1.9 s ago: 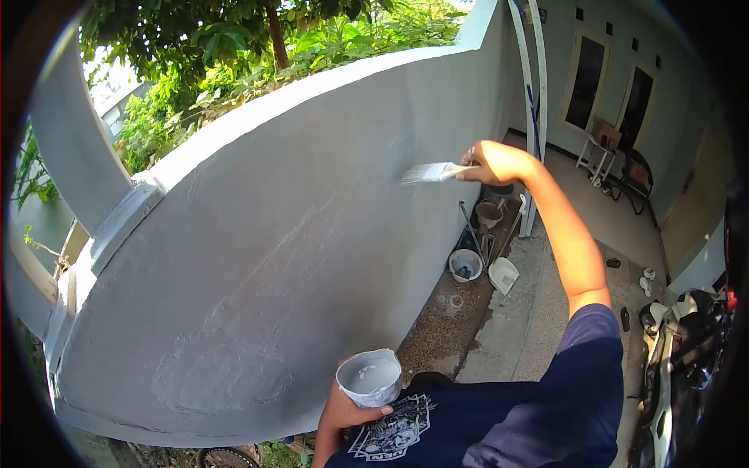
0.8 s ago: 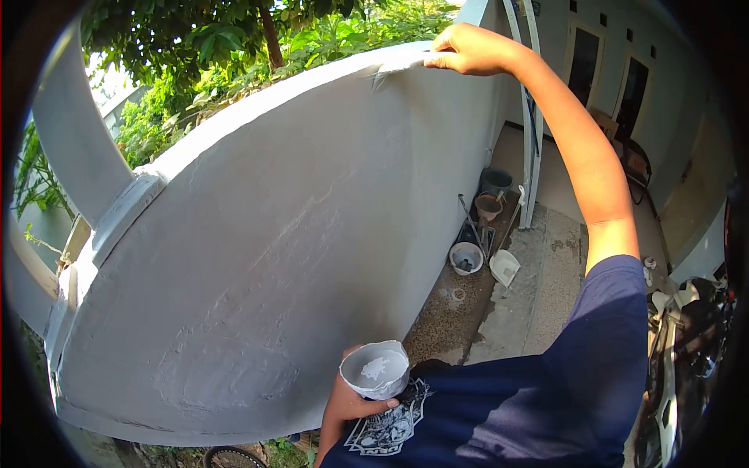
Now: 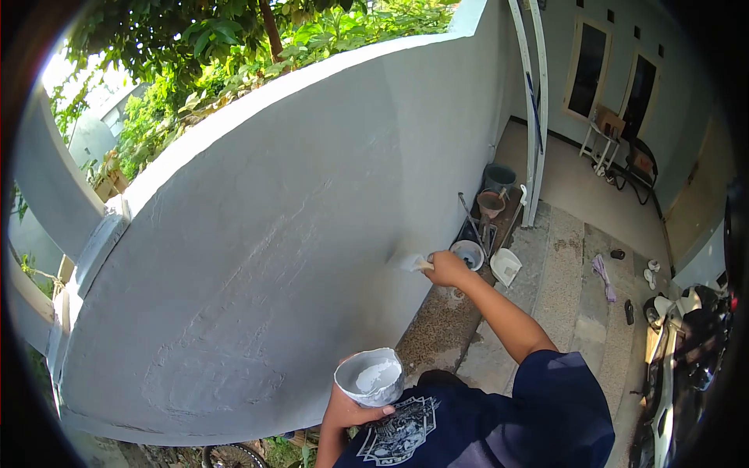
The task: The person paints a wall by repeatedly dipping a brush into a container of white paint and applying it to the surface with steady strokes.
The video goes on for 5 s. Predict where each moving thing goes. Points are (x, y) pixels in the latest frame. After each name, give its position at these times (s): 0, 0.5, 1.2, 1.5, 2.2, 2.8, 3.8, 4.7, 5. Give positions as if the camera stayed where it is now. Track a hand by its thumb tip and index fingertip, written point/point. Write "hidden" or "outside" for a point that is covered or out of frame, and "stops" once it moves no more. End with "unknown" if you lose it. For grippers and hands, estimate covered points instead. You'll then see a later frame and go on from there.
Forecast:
wooden-handled paintbrush: (417, 263) (431, 173) (412, 280) (412, 236) (417, 288) (423, 195) (415, 167) (415, 178) (419, 269)
white plastic paint container: (370, 378) (395, 346) (464, 337) (480, 329) (471, 334) (469, 324) (454, 325) (455, 315) (453, 317)
left hand: (394, 409)/(368, 356) (431, 368)/(387, 329) (505, 331)/(436, 325) (522, 323)/(453, 318) (513, 330)/(463, 326) (510, 321)/(461, 316) (495, 327)/(448, 316) (497, 317)/(449, 307) (496, 319)/(447, 309)
right hand: (424, 271)/(430, 265) (441, 197)/(439, 193) (419, 288)/(419, 295) (424, 246)/(421, 257) (419, 289)/(427, 300) (436, 204)/(442, 221) (436, 181)/(433, 197) (436, 193)/(435, 209) (430, 273)/(435, 278)

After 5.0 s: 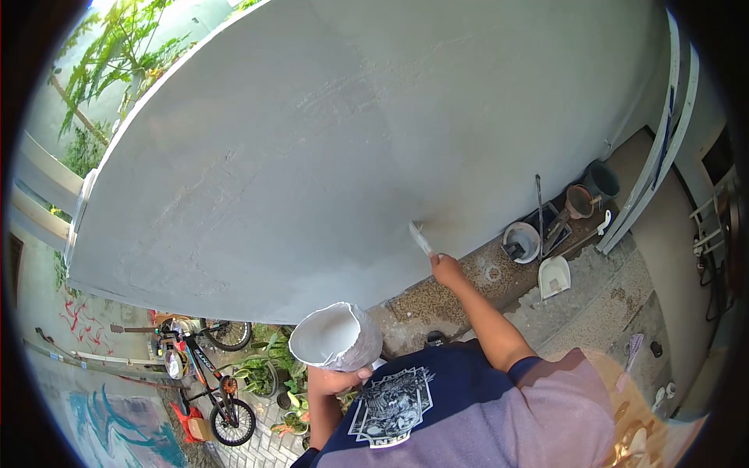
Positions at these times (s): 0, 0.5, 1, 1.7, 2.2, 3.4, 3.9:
wooden-handled paintbrush: (423, 242) (410, 161) (438, 261) (416, 109) (425, 245) (414, 158) (418, 224)
white plastic paint container: (334, 337) (333, 338) (342, 340) (361, 340) (337, 337) (336, 325) (356, 332)
left hand: (369, 374)/(347, 323) (367, 369)/(343, 324) (376, 375)/(349, 327) (394, 378)/(371, 326) (370, 374)/(347, 326) (368, 362)/(346, 314) (391, 368)/(365, 318)
right hand: (430, 254)/(437, 260) (425, 186)/(422, 213) (441, 261)/(445, 274) (428, 136)/(428, 167) (429, 254)/(429, 269) (425, 180)/(425, 210) (425, 236)/(431, 245)

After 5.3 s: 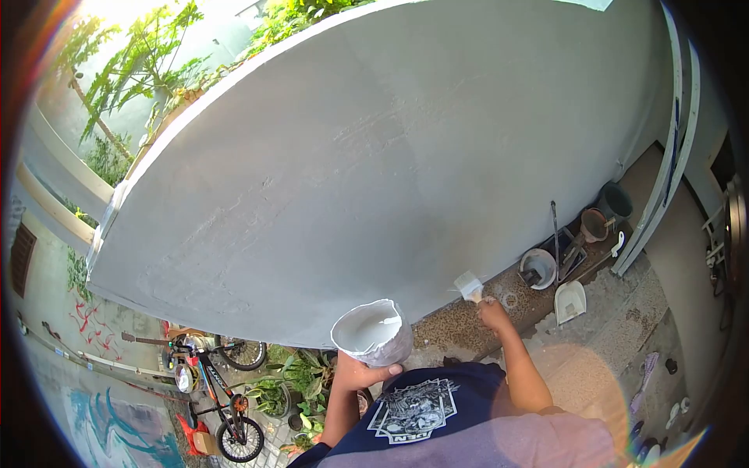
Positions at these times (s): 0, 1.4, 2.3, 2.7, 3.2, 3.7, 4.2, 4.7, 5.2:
wooden-handled paintbrush: (472, 290) (475, 400) (624, 452) (642, 466) (652, 445) (654, 425) (653, 412) (644, 420) (633, 433)
white plastic paint container: (371, 333) (444, 328) (567, 395) (595, 408) (617, 401) (620, 391) (615, 377) (603, 381) (581, 390)
left hand: (400, 368)/(381, 321) (444, 366)/(437, 297) (565, 419)/(563, 376) (583, 429)/(599, 389) (607, 423)/(619, 384) (607, 413)/(620, 373) (604, 400)/(614, 360) (594, 401)/(601, 364) (578, 408)/(581, 372)
right hand: (478, 302)/(476, 305) (493, 459)/(518, 440) outside/(644, 460) unknown

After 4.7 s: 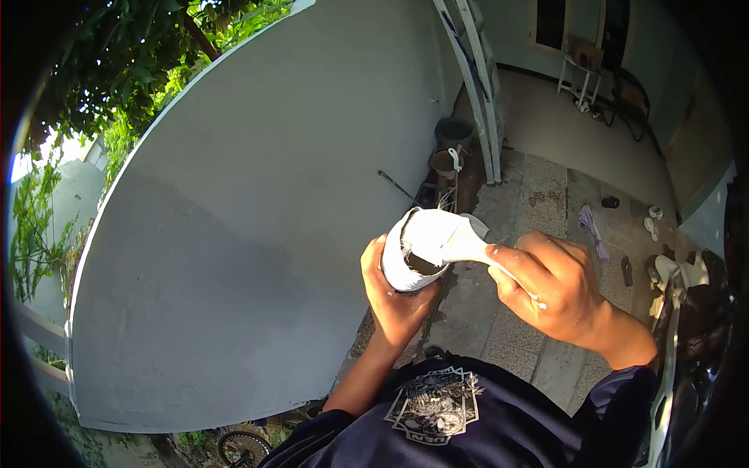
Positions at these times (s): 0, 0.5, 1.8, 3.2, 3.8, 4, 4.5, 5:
wooden-handled paintbrush: (454, 240) (450, 258) (175, 171) (138, 161) (134, 163) (122, 159) (136, 164) (144, 175)
white plastic paint container: (413, 252) (397, 272) (245, 352) (216, 346) (216, 347) stops
left hand: (437, 273)/(382, 241) (423, 288)/(367, 258) (270, 354)/(227, 352) (236, 353)/(203, 341) (236, 356)/(203, 342) (237, 357)/(204, 345) (235, 359)/(204, 348) unknown
right hand: (507, 271)/(500, 252) (514, 287)/(509, 271) (207, 183)/(191, 167) (150, 167)/(148, 153) (146, 169)/(144, 154) (133, 166)/(131, 151) (148, 172)/(146, 157) (156, 179)/(157, 163)

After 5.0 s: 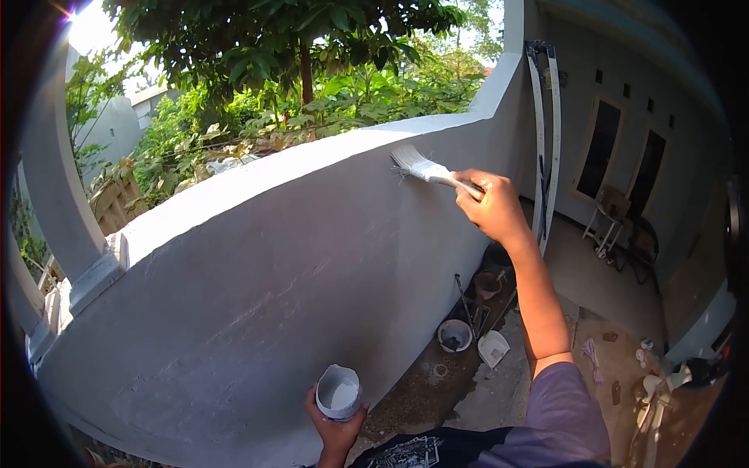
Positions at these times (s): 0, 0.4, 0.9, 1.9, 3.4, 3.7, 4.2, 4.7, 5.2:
wooden-handled paintbrush: (432, 172) (434, 175) (443, 167) (426, 194) (430, 213) (426, 297) (437, 213) (417, 304) (438, 194)
white plastic paint container: (339, 395) (342, 396) (342, 401) (348, 401) (358, 402) (368, 395) (410, 369) (445, 371) (456, 365)
right hand: (464, 190)/(463, 176) (465, 192)/(461, 179) (473, 188)/(469, 176) (454, 215)/(450, 200) (451, 234)/(450, 221) (444, 304)/(444, 297) (457, 235)/(453, 240) (427, 309)/(429, 320) (453, 213)/(448, 229)

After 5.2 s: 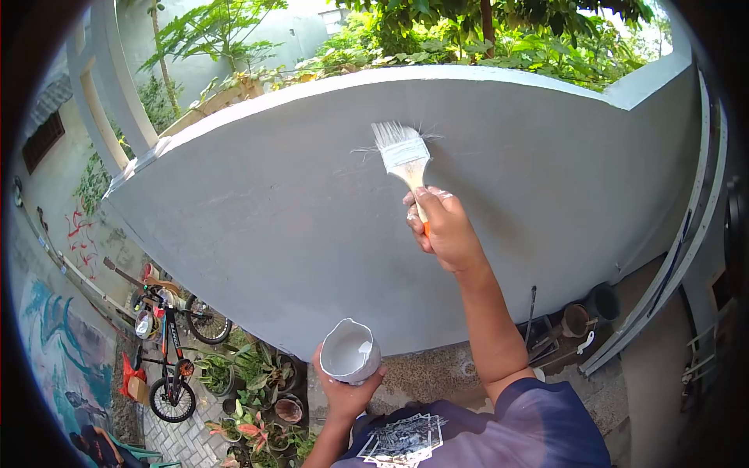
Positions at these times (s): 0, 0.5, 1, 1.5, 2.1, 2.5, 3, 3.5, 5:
wooden-handled paintbrush: (406, 158) (424, 279) (415, 169) (422, 261) (405, 161) (417, 233) (422, 256) (407, 165) (416, 223)
white plastic paint container: (350, 352) (349, 348) (351, 342) (333, 337) (332, 351) (328, 356) (336, 353) (329, 342) (323, 358)
left hand: (382, 370)/(330, 342) (379, 367)/(329, 339) (382, 364)/(334, 329) (362, 358)/(320, 326) (368, 370)/(315, 341) (363, 374)/(312, 348) (369, 373)/(318, 342) (362, 364)/(315, 330) (353, 377)/(308, 347)
right hand: (421, 189)/(407, 206) (428, 295)/(423, 305) (427, 203)/(414, 218) (426, 281)/(421, 293) (422, 195)/(408, 208) (421, 258)/(415, 270) (429, 268)/(424, 277) (414, 196)/(404, 214) (422, 245)/(417, 264)

